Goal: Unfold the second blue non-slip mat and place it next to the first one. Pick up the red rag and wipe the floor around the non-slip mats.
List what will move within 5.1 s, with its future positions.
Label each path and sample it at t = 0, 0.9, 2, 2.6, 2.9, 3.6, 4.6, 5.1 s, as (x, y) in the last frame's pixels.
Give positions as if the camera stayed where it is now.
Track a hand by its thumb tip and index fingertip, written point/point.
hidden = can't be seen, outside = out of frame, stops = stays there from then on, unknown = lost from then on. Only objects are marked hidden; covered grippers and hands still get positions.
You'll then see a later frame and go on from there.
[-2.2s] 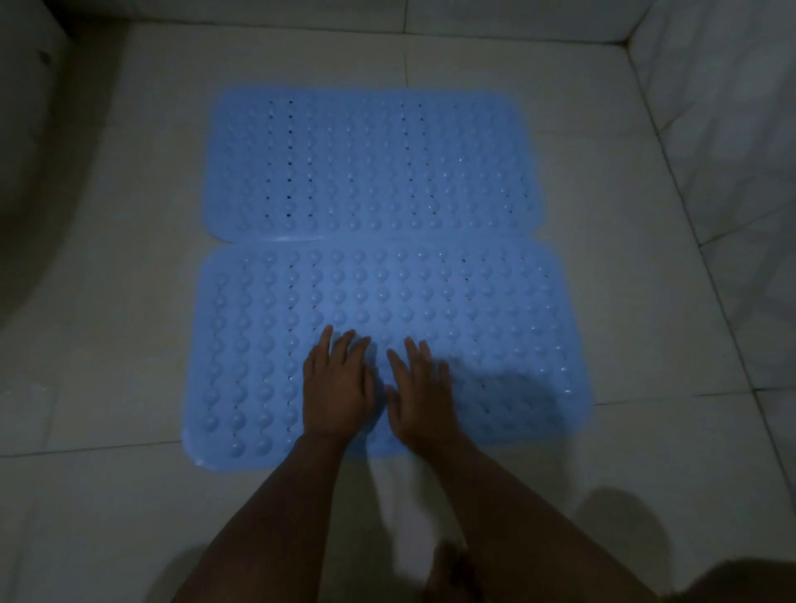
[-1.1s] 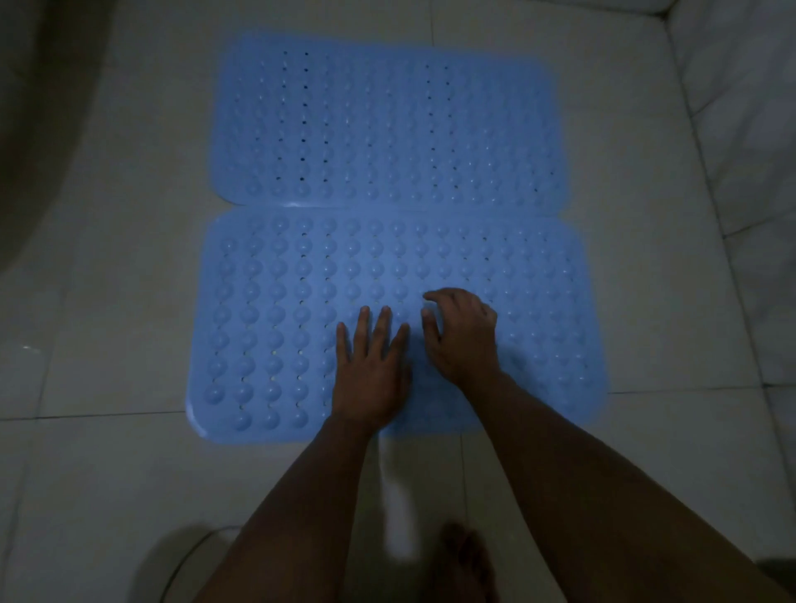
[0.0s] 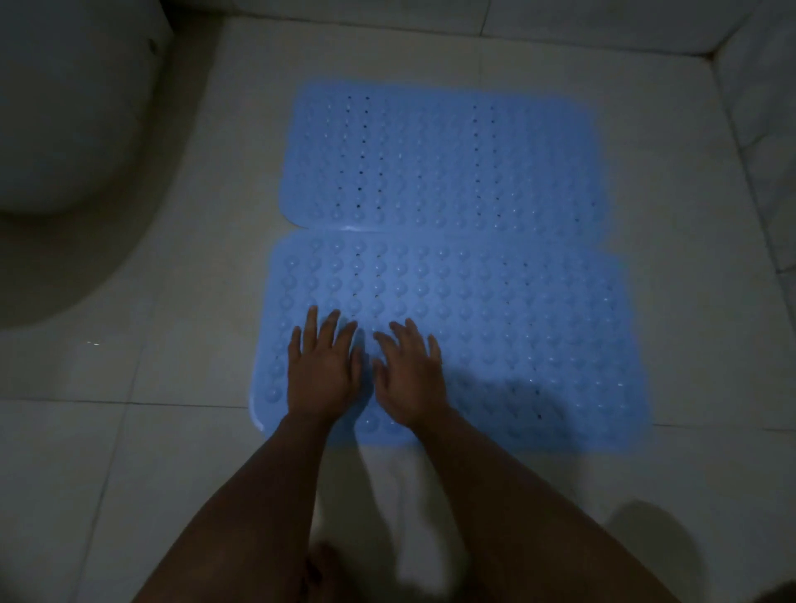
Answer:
left hand: (354, 347)/(348, 326) (318, 353)/(313, 330) (378, 374)/(359, 334) (333, 375)/(309, 335) (339, 379)/(312, 336) unknown
right hand: (380, 361)/(381, 337) (341, 384)/(356, 343) (400, 334)/(395, 317) (369, 342)/(364, 329) (379, 314)/(372, 301) outside/(526, 27) unknown

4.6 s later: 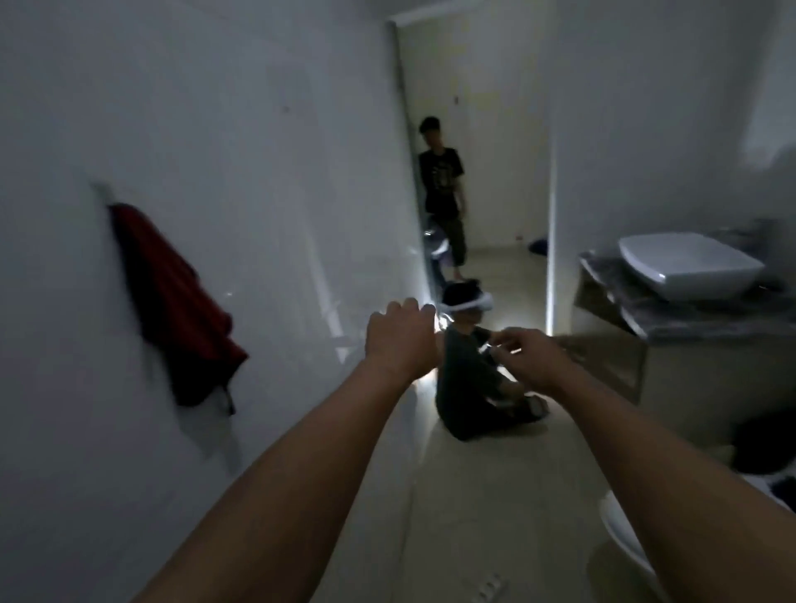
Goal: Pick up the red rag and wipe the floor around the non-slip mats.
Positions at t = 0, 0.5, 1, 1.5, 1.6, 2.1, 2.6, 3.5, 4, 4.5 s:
red rag with black trim: (177, 311) (164, 325) (191, 246) (544, 346) (609, 372) outside outside outside outside outside
left hand: (442, 330)/(428, 313) (107, 243)/(71, 213) (105, 185)/(88, 148) (555, 304)/(551, 314) (614, 313)/(619, 329) outside outside (784, 380)/outside (788, 342)/(789, 348) outside
right hand: (493, 358)/(490, 357) (178, 293)/(182, 274) (245, 238)/(249, 230) (590, 273)/(616, 253) (668, 328)/(711, 318) outside outside outside outside outside

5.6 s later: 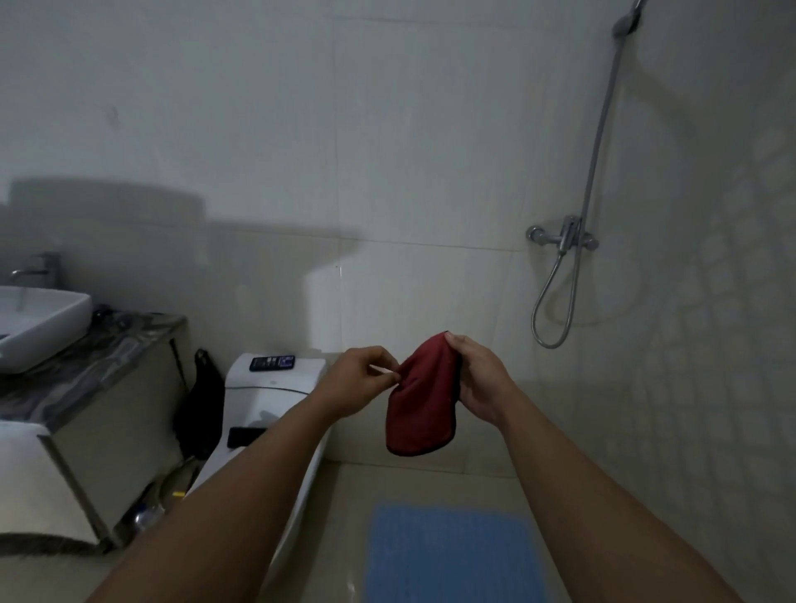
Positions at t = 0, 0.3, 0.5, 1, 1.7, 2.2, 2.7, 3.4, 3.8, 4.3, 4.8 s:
red rag with black trim: (423, 395) (437, 411) (418, 411) (381, 535) (356, 598) outside outside outside outside (357, 545) (356, 521)
left hand: (398, 377)/(398, 371) (385, 372)/(384, 373) (375, 379)/(379, 381) (336, 514)/(329, 514) outside outside outside outside outside outside (384, 567)/(382, 557)
right hand: (443, 338)/(439, 348) (444, 360)/(439, 373) (432, 369)/(424, 378) (377, 511)/(369, 517) (353, 582)/(352, 591) outside outside outside outside (353, 558)/(348, 544) (356, 532)/(348, 516)

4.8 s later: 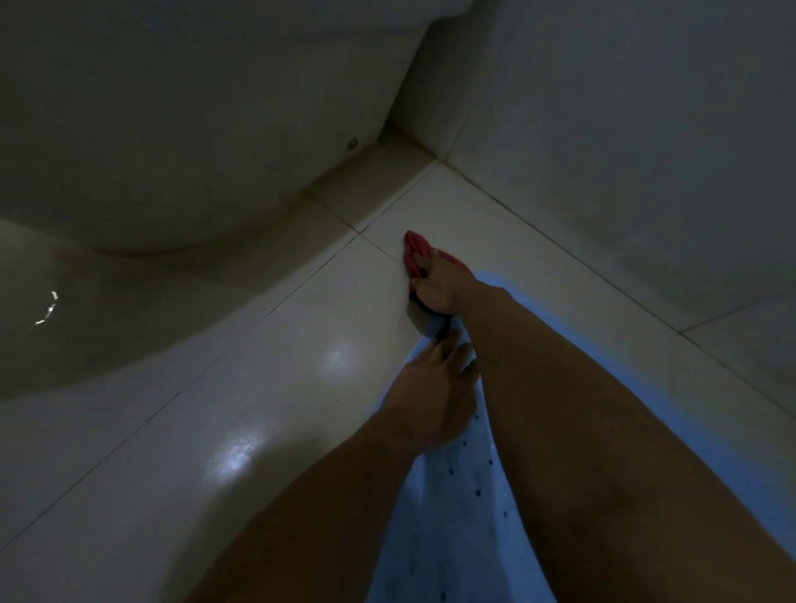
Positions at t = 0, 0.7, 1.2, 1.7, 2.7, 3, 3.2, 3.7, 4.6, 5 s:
red rag with black trim: (425, 261) (513, 256) (539, 278) (638, 350) (757, 427) outside outside outside outside outside
left hand: (457, 389)/(459, 364) (477, 385)/(473, 348) (476, 384)/(470, 345) (488, 392)/(475, 345) (613, 506)/(605, 445) (606, 503)/(599, 444) (609, 503)/(600, 444) (622, 518)/(603, 451) outside outside
right hand: (416, 282)/(412, 244) (506, 277)/(507, 237) (532, 304)/(512, 271) (609, 356)/(615, 330) (752, 463)/(760, 403) outside outside outside outside outside

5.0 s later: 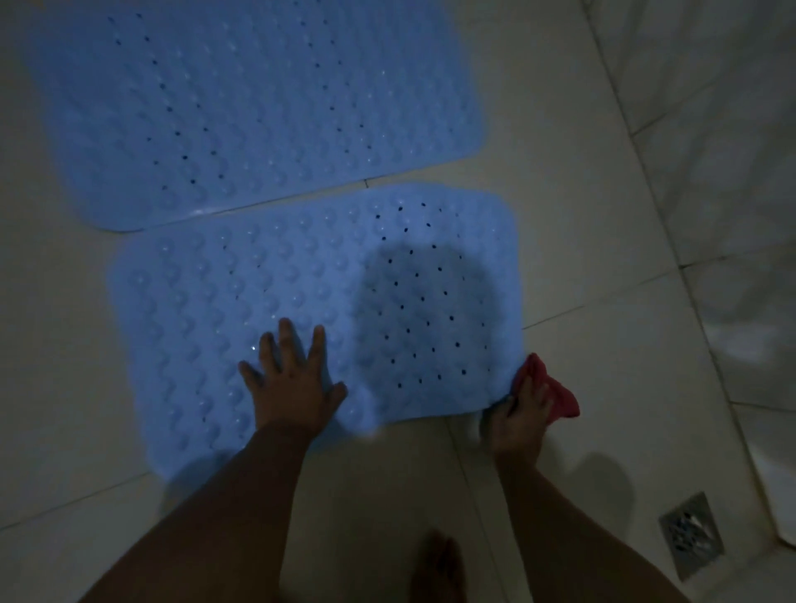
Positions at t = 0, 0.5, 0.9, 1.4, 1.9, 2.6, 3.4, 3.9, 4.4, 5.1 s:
blue non-slip mat: (321, 321) (327, 327) (335, 316) (341, 304) (349, 305) stops
red rag with black trim: (542, 392) (594, 350) (598, 353) (570, 366) (459, 413) (266, 478) (40, 361) (49, 335) (31, 360) hidden
left hand: (347, 386)/(319, 329) (455, 380)/(429, 300) (461, 371)/(428, 282) (420, 341)/(388, 289) (331, 367)/(261, 333) (176, 464)/(128, 447) (92, 486)/(72, 464) (218, 467)/(210, 424) (154, 444)/(119, 411) unknown
right hand: (512, 400)/(528, 372) (568, 360)/(581, 327) (567, 361)/(581, 329) (541, 380)/(557, 350) (428, 450)/(431, 415) (284, 567)/(273, 522) (82, 405)/(22, 378) (101, 374)/(31, 350) (35, 374)/(47, 363) unknown

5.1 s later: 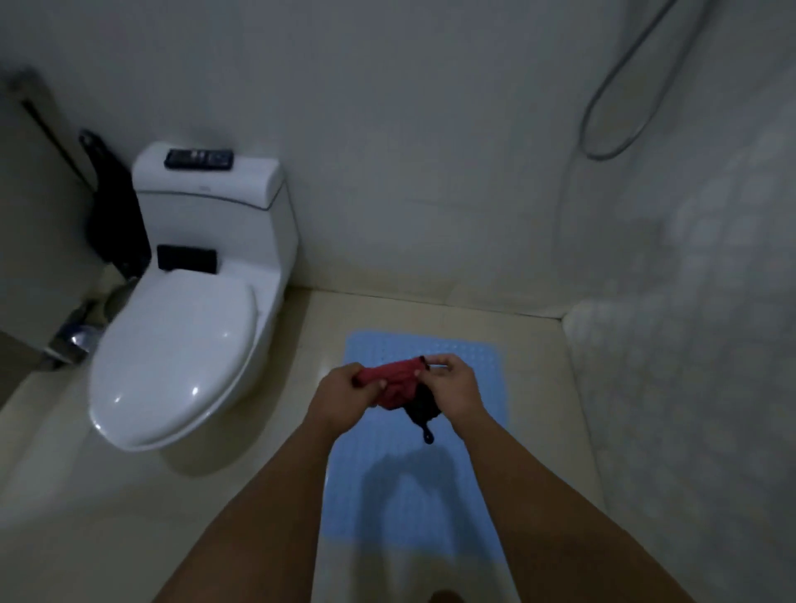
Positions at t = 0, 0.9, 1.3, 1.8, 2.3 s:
red rag with black trim: (400, 385) (657, 214) (635, 5) hidden hidden
left hand: (383, 387)/(375, 393) (626, 120)/(606, 133) outside unknown
right hand: (417, 379)/(421, 371) (696, 85)/(701, 56) outside unknown

